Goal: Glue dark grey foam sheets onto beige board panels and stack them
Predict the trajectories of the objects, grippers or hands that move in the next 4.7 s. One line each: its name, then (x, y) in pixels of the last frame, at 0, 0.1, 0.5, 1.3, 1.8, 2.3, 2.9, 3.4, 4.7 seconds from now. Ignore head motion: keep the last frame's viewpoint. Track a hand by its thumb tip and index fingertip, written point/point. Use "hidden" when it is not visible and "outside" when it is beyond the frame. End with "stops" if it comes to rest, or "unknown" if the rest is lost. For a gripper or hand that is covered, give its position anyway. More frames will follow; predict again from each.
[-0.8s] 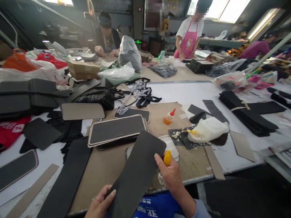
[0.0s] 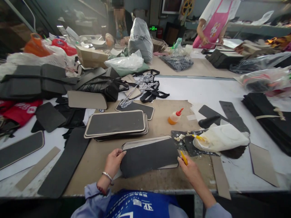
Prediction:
yellow-handled glue brush: (184, 157) (181, 157) (178, 157) (177, 156) (179, 154) (178, 153) (175, 154) stops
left hand: (126, 152)/(124, 154) (127, 149)/(125, 152) (126, 146)/(125, 151) (126, 146)/(126, 149) (120, 159)/(123, 154) (122, 155)/(122, 156) stops
right hand: (179, 158)/(179, 162) (178, 158)/(179, 161) (176, 158)/(177, 162) (176, 158)/(177, 162) (177, 156)/(178, 155) (173, 154)/(174, 159) (169, 156)/(172, 161) stops

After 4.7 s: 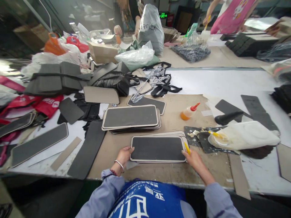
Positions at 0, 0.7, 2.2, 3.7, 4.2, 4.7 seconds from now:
dark grey foam sheet: (158, 149) (157, 149) (157, 152) (132, 118) stops
beige board panel: (158, 150) (157, 150) (157, 153) (132, 118) stops
yellow-handled glue brush: (187, 148) (188, 149) (201, 157) (172, 135) (179, 144) (188, 157)
left hand: (136, 147)/(136, 149) (136, 148)/(136, 149) (123, 149)/(126, 151) (86, 142)/(86, 148) unknown
right hand: (183, 151)/(184, 155) (184, 151)/(185, 155) (189, 155)/(189, 157) (166, 136)/(169, 139) unknown

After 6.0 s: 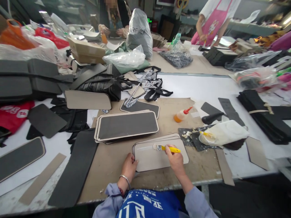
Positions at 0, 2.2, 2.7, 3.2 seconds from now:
yellow-handled glue brush: (167, 149) hidden hidden (182, 161)

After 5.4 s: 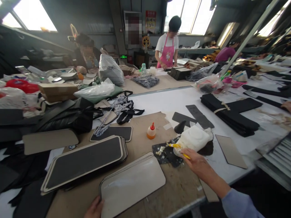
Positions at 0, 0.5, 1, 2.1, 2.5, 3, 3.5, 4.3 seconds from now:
yellow-handled glue brush: (184, 155) (210, 159) (160, 171) (123, 174) (154, 164) (160, 163) (150, 187) (116, 196)
right hand: (183, 154)/(180, 152) (206, 158)/(206, 160) (160, 170)/(160, 168) (122, 172)/(124, 172) (151, 163)/(153, 162) (158, 163)/(157, 161) (147, 187)/(145, 181) (114, 196)/(115, 192)

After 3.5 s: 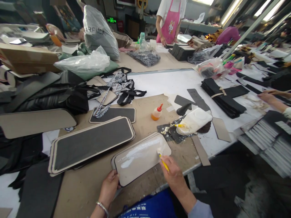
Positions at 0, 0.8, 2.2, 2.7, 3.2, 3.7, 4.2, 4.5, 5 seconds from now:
yellow-handled glue brush: (164, 162) (133, 171) (150, 168) (156, 171) (177, 156) (166, 154) (144, 162) (129, 172) (137, 179)
right hand: (162, 162)/(159, 157) (132, 171)/(131, 168) (149, 168)/(147, 163) (154, 171)/(153, 168) (174, 157)/(173, 153) (163, 156)/(160, 151) (143, 162)/(139, 158) (129, 175)/(123, 171) (134, 181)/(128, 179)

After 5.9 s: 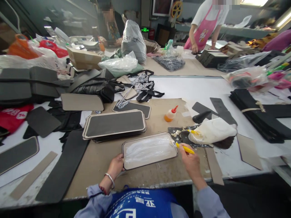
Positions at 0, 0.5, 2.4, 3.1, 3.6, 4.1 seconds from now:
yellow-handled glue brush: (184, 148) (155, 158) (144, 163) (161, 166) (180, 168) (173, 144)
dark grey foam sheet: (65, 165) (65, 165) (39, 166) (127, 174) (141, 175) (149, 150)
left hand: (126, 160)/(128, 158) (122, 159)/(123, 159) (30, 192)/(36, 186) (102, 197)/(103, 183) (109, 172)/(115, 166) (128, 149)/(124, 156)
right hand: (180, 146)/(179, 145) (152, 160)/(152, 160) (143, 166)/(143, 165) (152, 166)/(153, 172) (170, 167)/(171, 173) (170, 145)/(173, 148)

